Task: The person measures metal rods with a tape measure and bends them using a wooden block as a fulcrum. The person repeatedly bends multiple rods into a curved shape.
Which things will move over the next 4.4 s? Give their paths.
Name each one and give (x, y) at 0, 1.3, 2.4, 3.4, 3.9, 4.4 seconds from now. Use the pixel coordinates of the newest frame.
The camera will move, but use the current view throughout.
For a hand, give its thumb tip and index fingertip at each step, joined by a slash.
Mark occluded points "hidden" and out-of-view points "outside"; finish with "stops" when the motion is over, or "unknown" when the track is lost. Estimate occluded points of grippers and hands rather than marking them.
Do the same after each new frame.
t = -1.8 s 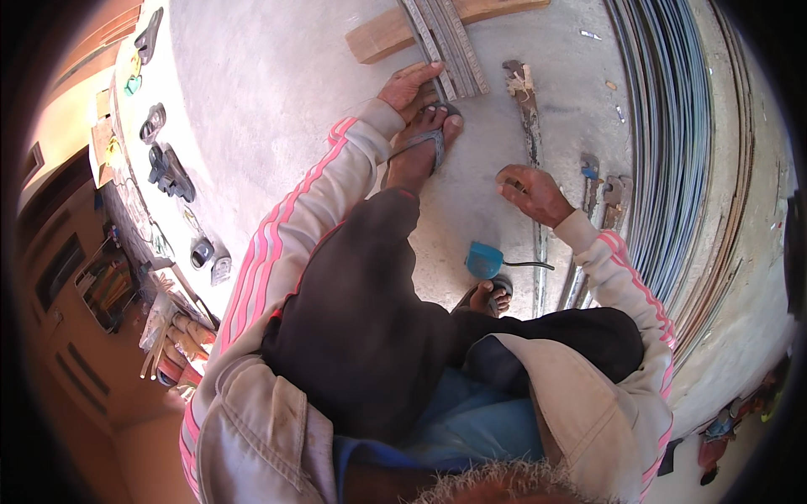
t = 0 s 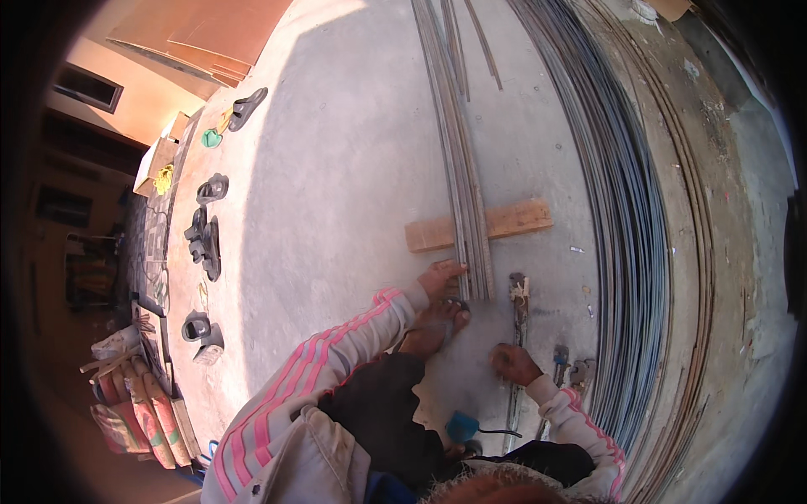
blue tape measure: (462, 427) (462, 427) (463, 332) (443, 320) (464, 350) (478, 360)
white chalk piece: hidden (536, 373) (536, 373) (534, 328) hidden hidden
left hand: (465, 266)/(469, 268) (465, 264)/(470, 266) (479, 297)/(498, 315) (445, 299)/(458, 304) (467, 334)/(467, 308) (470, 334)/(463, 305)
right hand: (490, 359)/(492, 359) (474, 395)/(479, 381) (471, 352)/(502, 315) (533, 312)/(536, 328) (464, 316)/(465, 319) (473, 277)/(478, 274)

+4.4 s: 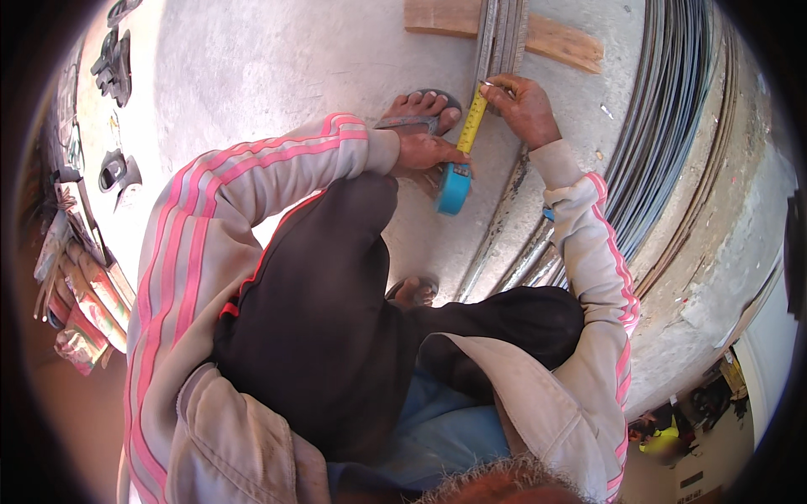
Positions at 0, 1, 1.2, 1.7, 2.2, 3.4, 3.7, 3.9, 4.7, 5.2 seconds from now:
blue tape measure: (455, 188) (470, 168) (471, 166) (473, 166) (473, 166) (471, 167) (471, 169) (476, 168) (485, 168) (484, 170)
white chalk piece: hidden (514, 86) (515, 85) (509, 78) (484, 66) (482, 70) (506, 67) (512, 71) (503, 72) (522, 74)
left hand: (461, 158)/(454, 117) (465, 147)/(463, 127) (468, 148)/(457, 125) (469, 140)/(447, 125) (470, 140)/(445, 129) (464, 147)/(447, 126) (469, 146)/(445, 129) (473, 147)/(444, 129) (483, 147)/(444, 131) (469, 150)/(455, 126)
right hand: (484, 89)/(487, 87) (503, 89)/(501, 72) (517, 91)/(509, 70) (513, 83)/(507, 70) (493, 68)/(485, 57) (500, 74)/(483, 58) (522, 80)/(513, 64) (527, 81)/(520, 64) (520, 84)/(508, 65) (538, 89)/(526, 70)

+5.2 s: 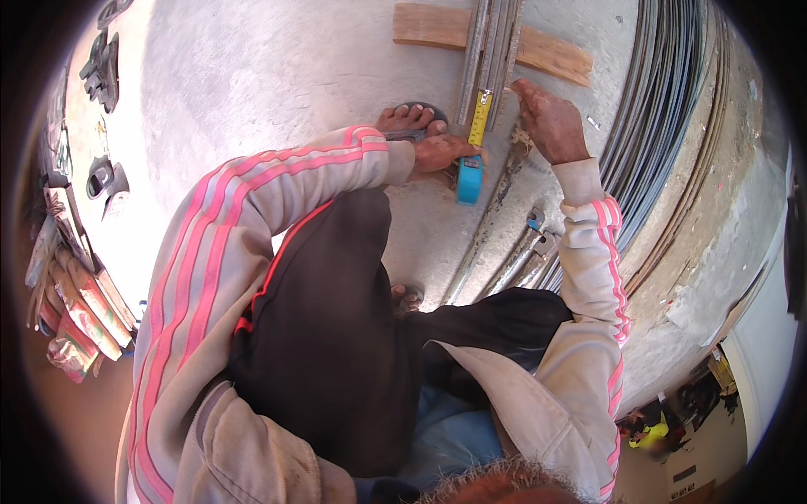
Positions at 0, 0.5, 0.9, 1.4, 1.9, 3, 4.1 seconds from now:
blue tape measure: (469, 180) (470, 181) (476, 181) (475, 180) (473, 178) (427, 204) (470, 184)
white chalk piece: (509, 87) (498, 90) (500, 89) (508, 88) (507, 92) (534, 147) (531, 185)
left hand: (454, 161)/(441, 137) (460, 159)/(430, 138) (439, 159)/(423, 130) (458, 172)/(444, 145) (437, 152)/(430, 130) (428, 143)/(422, 119) (488, 206)/(500, 173)
right hand: (525, 102)/(514, 83) (513, 102)/(504, 87) (512, 100)/(505, 86) (522, 102)/(516, 87) (519, 104)/(514, 89) (542, 152)/(544, 149) (475, 199)/(490, 168)

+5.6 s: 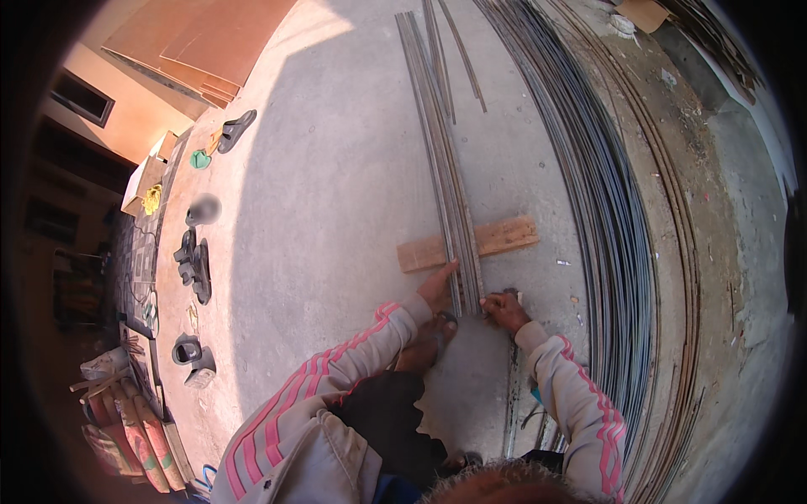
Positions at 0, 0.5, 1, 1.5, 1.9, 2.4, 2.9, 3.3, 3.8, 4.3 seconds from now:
ribbed steel rod: (455, 170) (472, 229) (479, 222) (483, 230) (460, 203) (458, 168) (519, 154) (534, 113) (535, 107) (533, 68)
long pale metal bending bar: (513, 378) (513, 378) (513, 378) (513, 378) (513, 378) (513, 379) (589, 353) (614, 340) (582, 324) (543, 257)
left hand: (455, 260)/(471, 267) (432, 259)/(443, 271) (462, 234)/(469, 242) (485, 205)/(493, 211) (469, 192)/(481, 202) (475, 177)/(489, 186) (520, 153)/(535, 158) (536, 118)/(553, 122) (540, 111)/(559, 117) (526, 54)/(547, 61)
right hand: (482, 300)/(485, 313) (484, 297)/(487, 312) (494, 294)/(491, 307) (531, 293)/(525, 295) (504, 385)/(521, 365) (498, 384)/(514, 370) (594, 353)/(571, 361) (585, 365)/(589, 356) (549, 348)/(562, 339) (527, 290)/(533, 288)

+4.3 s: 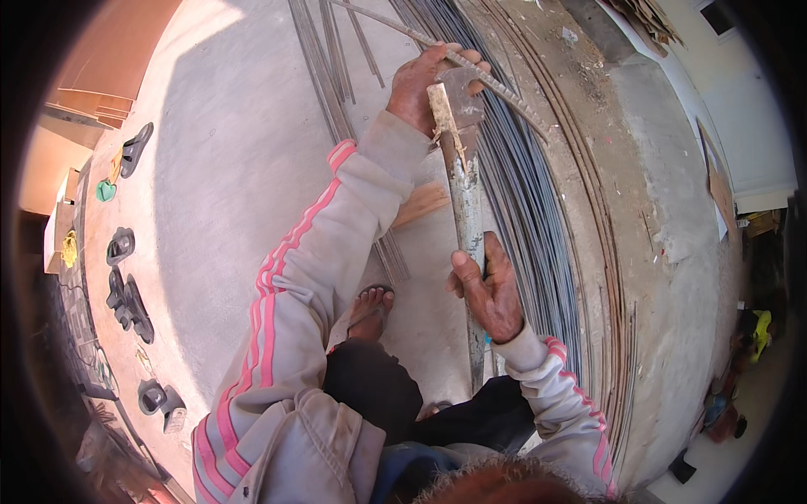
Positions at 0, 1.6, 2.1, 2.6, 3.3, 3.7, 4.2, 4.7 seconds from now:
ribbed steel rod: (435, 45) outside outside outside (339, 45) (334, 28) outside (342, 15)
long pale metal bending bar: (470, 233) outside outside (424, 27) (399, 133) (410, 153) (425, 216) (411, 228)
left hand: (437, 46)/(456, 50) outside outside outside (360, 47)/(363, 67) (334, 35)/(346, 52) outside/(311, 11) (320, 17)/(336, 40)
right hand: (457, 256)/(461, 252) (390, 143)/(397, 131) (379, 146)/(387, 140) (396, 191)/(410, 195) (370, 245)/(391, 245) (358, 239)/(383, 240) (407, 304)/(409, 294) (390, 309)/(399, 307)

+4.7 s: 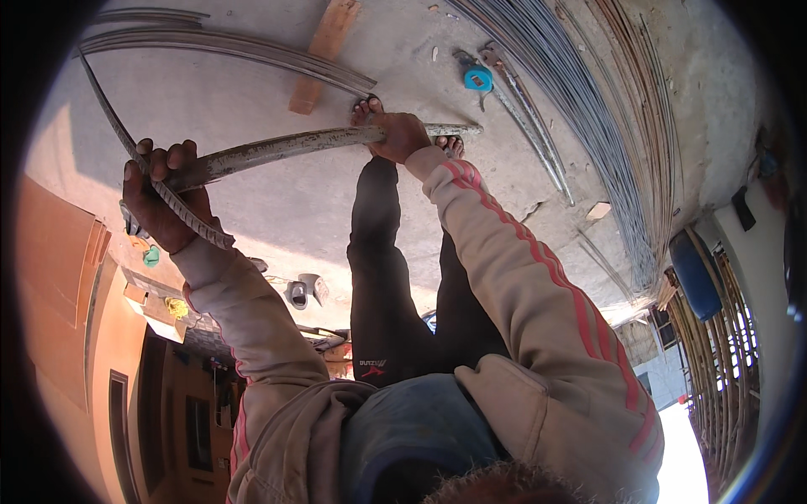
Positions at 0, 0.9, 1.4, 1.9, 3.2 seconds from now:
ribbed steel rod: (126, 141) (132, 114) (138, 124) (146, 145) (137, 129)
long pale metal bending bar: (315, 140) (358, 135) (360, 150) (356, 157) (362, 149)
rusty metal bending bar: (530, 113) (530, 113) (530, 113) (530, 113) (558, 124)
left hand: (128, 168)/(147, 144) (124, 149)/(147, 116) (117, 192)/(146, 146) (138, 199)/(160, 164) (130, 188)/(151, 158)
right hand: (368, 138)/(374, 129) (423, 145)/(430, 139) (538, 130)/(530, 132) (545, 122)/(536, 126) (590, 140)/(581, 136)

